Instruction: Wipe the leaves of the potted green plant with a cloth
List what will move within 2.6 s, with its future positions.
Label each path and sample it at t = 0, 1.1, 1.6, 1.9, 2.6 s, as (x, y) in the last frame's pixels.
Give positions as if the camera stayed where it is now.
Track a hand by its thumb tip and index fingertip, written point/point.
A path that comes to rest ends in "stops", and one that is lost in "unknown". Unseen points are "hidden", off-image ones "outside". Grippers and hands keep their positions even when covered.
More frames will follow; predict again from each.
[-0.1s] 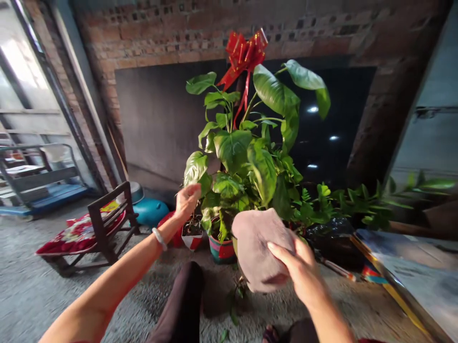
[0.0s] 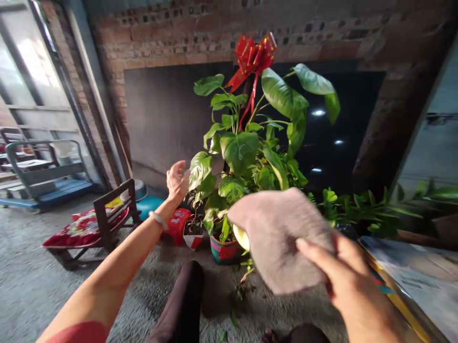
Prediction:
gray and yellow cloth: (281, 238) (206, 209) (201, 217) (228, 105) (284, 147)
left hand: (194, 174)/(189, 169) (201, 183)/(202, 188) (200, 186)/(202, 187) (203, 188)/(204, 188) (215, 180)/(215, 175)
right hand: (293, 235)/(295, 222) (211, 192)/(217, 188) (208, 201)/(213, 199) (233, 122)/(241, 116) (301, 154)/(310, 150)

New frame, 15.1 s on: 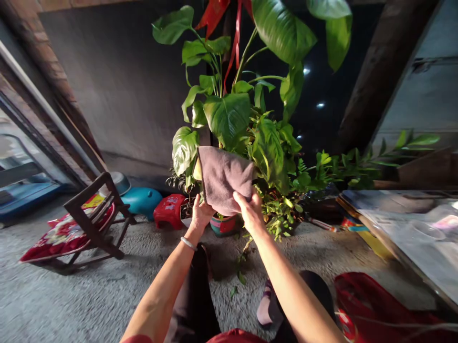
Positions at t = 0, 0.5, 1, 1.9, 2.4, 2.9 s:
gray and yellow cloth: (225, 180) (244, 272) (262, 265) (300, 251) (280, 238) (259, 277)
left hand: (198, 194)/(208, 193) (222, 234)/(224, 234) (279, 205)/(279, 201) (256, 193)/(261, 193) (258, 194)/(263, 200) (247, 268)/(246, 221)
right hand: (235, 194)/(238, 190) (258, 261)/(259, 261) unknown

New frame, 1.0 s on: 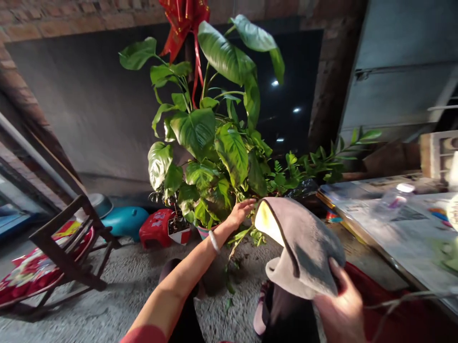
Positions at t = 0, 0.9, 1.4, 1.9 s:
gray and yellow cloth: (241, 270) (273, 249) (254, 239) (236, 282)
left hand: (255, 207)/(256, 204) (232, 199)/(238, 198) (232, 200)/(239, 204) (222, 274)/(224, 227)

